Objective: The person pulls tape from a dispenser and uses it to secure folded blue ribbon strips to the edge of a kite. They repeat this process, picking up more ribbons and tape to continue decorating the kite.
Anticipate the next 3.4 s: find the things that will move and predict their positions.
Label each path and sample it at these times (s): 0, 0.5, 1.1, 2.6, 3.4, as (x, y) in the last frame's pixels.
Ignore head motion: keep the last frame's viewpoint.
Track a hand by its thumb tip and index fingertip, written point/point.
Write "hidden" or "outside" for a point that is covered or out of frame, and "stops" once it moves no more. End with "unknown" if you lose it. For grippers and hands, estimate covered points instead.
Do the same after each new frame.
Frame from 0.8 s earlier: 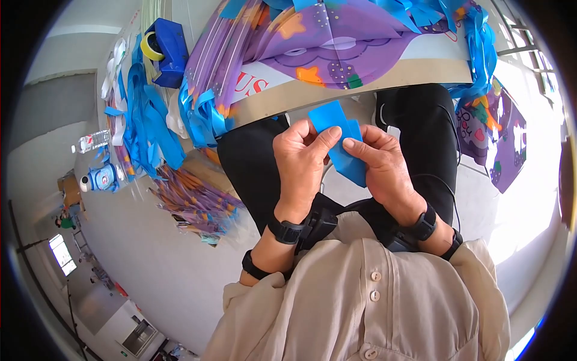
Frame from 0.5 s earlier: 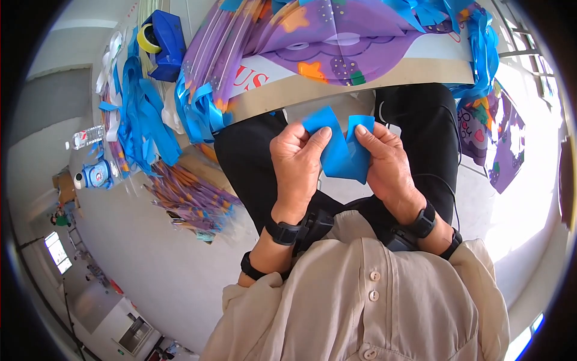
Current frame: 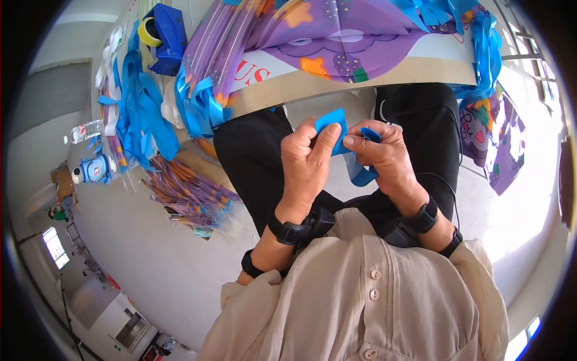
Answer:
folded blue ribbon strip: (347, 144) (348, 145) (342, 146) (348, 92) (345, 82)
long blue ribbon strip: hidden hidden hidden (341, 152) (307, 137)
left hand: (337, 123)/(329, 140) (290, 112)/(287, 121) (179, 115)/(175, 115) (339, 88)/(332, 90) (338, 82)/(334, 73)
right hand: (346, 141)/(349, 139) (345, 142)/(352, 146) (342, 142)/(348, 148) (343, 91)/(347, 92) (351, 90)/(348, 77)

